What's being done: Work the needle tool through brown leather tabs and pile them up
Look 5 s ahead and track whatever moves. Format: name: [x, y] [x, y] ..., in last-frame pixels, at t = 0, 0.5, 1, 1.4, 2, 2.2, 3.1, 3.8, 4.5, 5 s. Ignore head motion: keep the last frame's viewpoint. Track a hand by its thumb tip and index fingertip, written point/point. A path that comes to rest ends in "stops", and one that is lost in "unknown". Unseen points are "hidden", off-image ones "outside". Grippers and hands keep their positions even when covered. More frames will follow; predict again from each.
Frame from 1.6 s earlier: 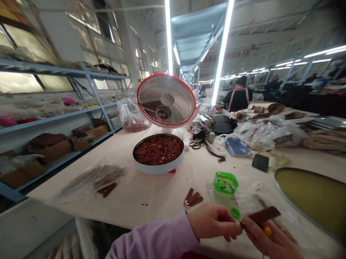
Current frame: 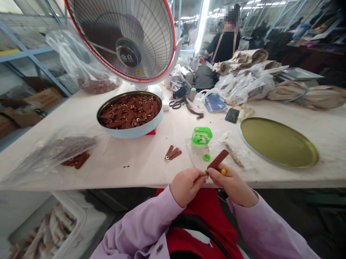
yellow-handled needle tool: [223, 172] [224, 178] [228, 181] [227, 187] [228, 177] [226, 176] [236, 160] [224, 156] [243, 165] [247, 183]
brown leather tab: [218, 160] [219, 164] [226, 169] [227, 175] [220, 165] [218, 165] [204, 155] [201, 154] [206, 160] [216, 173]
left hand: [206, 179]/[208, 183] [210, 179]/[202, 178] [212, 173]/[203, 175] [214, 175]/[204, 178] [213, 175]/[207, 178] [211, 174]/[206, 178] [200, 163]/[197, 167] [197, 160]/[193, 163] [203, 168]/[197, 171] [210, 183]/[204, 185]
right hand: [208, 169]/[209, 173] [209, 172]/[206, 175] [213, 172]/[210, 179] [213, 175]/[209, 176] [213, 171]/[209, 175] [212, 170]/[208, 174] [242, 150]/[229, 153] [228, 149]/[221, 153] [252, 154]/[236, 158] [262, 168]/[242, 174]

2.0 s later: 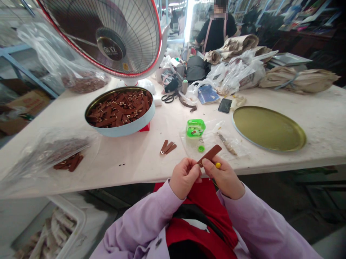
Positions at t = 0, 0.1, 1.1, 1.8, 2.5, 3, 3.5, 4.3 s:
yellow-handled needle tool: [218, 165] [216, 165] [227, 148] [216, 146] [232, 152] [234, 169] [255, 201] [205, 165]
brown leather tab: [210, 155] [208, 155] [195, 146] [193, 146] [198, 151] [207, 163] [212, 178] [188, 153]
left hand: [203, 165]/[198, 168] [201, 164]/[198, 168] [192, 154]/[189, 159] [189, 152]/[186, 155] [195, 159]/[190, 163] [201, 173]/[196, 175] [203, 192]/[197, 191] [178, 162]/[177, 163]
right hand: [203, 161]/[200, 166] [202, 160]/[200, 164] [231, 138]/[220, 143] [219, 138]/[213, 144] [240, 141]/[226, 146] [247, 153]/[230, 161] [270, 184]/[244, 181] [194, 161]/[194, 162]

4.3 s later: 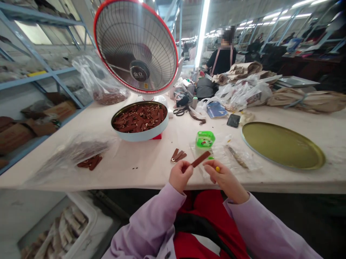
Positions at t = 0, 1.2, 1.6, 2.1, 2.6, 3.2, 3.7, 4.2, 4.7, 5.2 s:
yellow-handled needle tool: [217, 169] [244, 155] [231, 164] [221, 170] [216, 172] [213, 172] [217, 172] [220, 174] [221, 177] [220, 178]
brown leather tab: hidden hidden [191, 148] [217, 158] [213, 159] [211, 158] [210, 160] [213, 161] [218, 165] [218, 165]
left hand: [191, 166]/[190, 168] [134, 114]/[132, 115] [189, 138]/[182, 139] [208, 173]/[201, 176] [205, 172]/[198, 176] [202, 170]/[199, 176] [206, 177]/[200, 175] [209, 175]/[200, 176] [207, 171]/[201, 175] [207, 171]/[200, 175]
right hand: [207, 164]/[206, 167] [230, 148]/[226, 152] [213, 160]/[207, 159] [205, 164]/[207, 170] [202, 166]/[202, 170] [202, 166]/[199, 166] [205, 171]/[205, 172] [207, 171]/[208, 172] [206, 171]/[205, 173] [206, 170]/[207, 176]

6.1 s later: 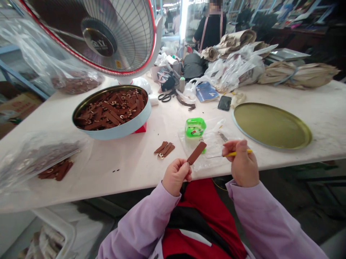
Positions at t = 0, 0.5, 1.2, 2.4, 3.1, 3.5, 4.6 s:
yellow-handled needle tool: [231, 154] [219, 147] [228, 160] [202, 172] [211, 161] [216, 170] [215, 185]
brown leather tab: [197, 153] [193, 147] [202, 152] [191, 159] hidden hidden hidden
left hand: [190, 162]/[187, 166] [187, 153]/[187, 157] [196, 163]/[193, 167] [181, 167]/[181, 169] [108, 122]/[108, 122] [110, 116]/[113, 117] [198, 189]/[190, 191]
right hand: [242, 141]/[224, 146] [223, 138]/[215, 143] [241, 147]/[223, 153] [190, 169]/[190, 166] [197, 157]/[196, 158] [199, 166]/[196, 166] [195, 178]/[194, 182]

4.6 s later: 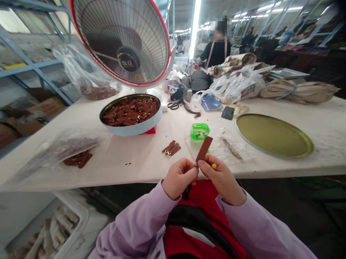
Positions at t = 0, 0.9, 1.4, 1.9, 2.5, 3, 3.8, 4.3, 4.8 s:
yellow-handled needle tool: [214, 167] [208, 163] [218, 168] [215, 172] [224, 152] [220, 146] [222, 155] [213, 167] [205, 160]
brown leather tab: [204, 150] [202, 150] [215, 157] [213, 160] [196, 149] [193, 147] [203, 151] [203, 154] [184, 147]
left hand: [200, 169]/[194, 172] [197, 167]/[192, 167] [203, 162]/[196, 165] [201, 166]/[198, 167] [190, 157]/[189, 160] [188, 153]/[187, 156] [197, 159]/[195, 162] [194, 162]/[192, 164] [178, 155]/[178, 156]
right hand: [198, 161]/[197, 165] [196, 159]/[195, 162] [203, 163]/[199, 163] [200, 166]/[200, 170] [231, 140]/[219, 144] [224, 139]/[216, 144] [234, 144]/[219, 150] [202, 161]/[199, 163] [194, 156]/[192, 155]

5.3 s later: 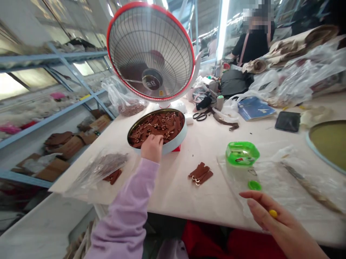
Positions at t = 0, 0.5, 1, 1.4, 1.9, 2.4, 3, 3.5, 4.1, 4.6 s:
yellow-handled needle tool: [273, 214] [267, 226] outside outside outside outside [299, 245] [294, 190] [332, 226] outside
brown leather tab: hidden hidden [281, 223] [285, 232] [273, 226] [282, 232] [256, 208] [241, 183] [256, 194] [262, 216]
left hand: [164, 142]/[165, 140] [165, 142]/[165, 139] outside/[253, 255] [258, 254]/outside outside/[253, 250] outside/[249, 243] [248, 226]/[244, 226] [234, 194]/[232, 198] [253, 211]/[247, 213] [250, 233]/[245, 233]
right hand: [248, 202]/[240, 198] [241, 211]/[234, 209] [271, 242]/[272, 253] [261, 247]/[262, 249] [260, 240]/[257, 241] [263, 240]/[255, 240] [291, 220]/[272, 217] [304, 179]/[285, 182] outside/[321, 209] outside/[345, 244]

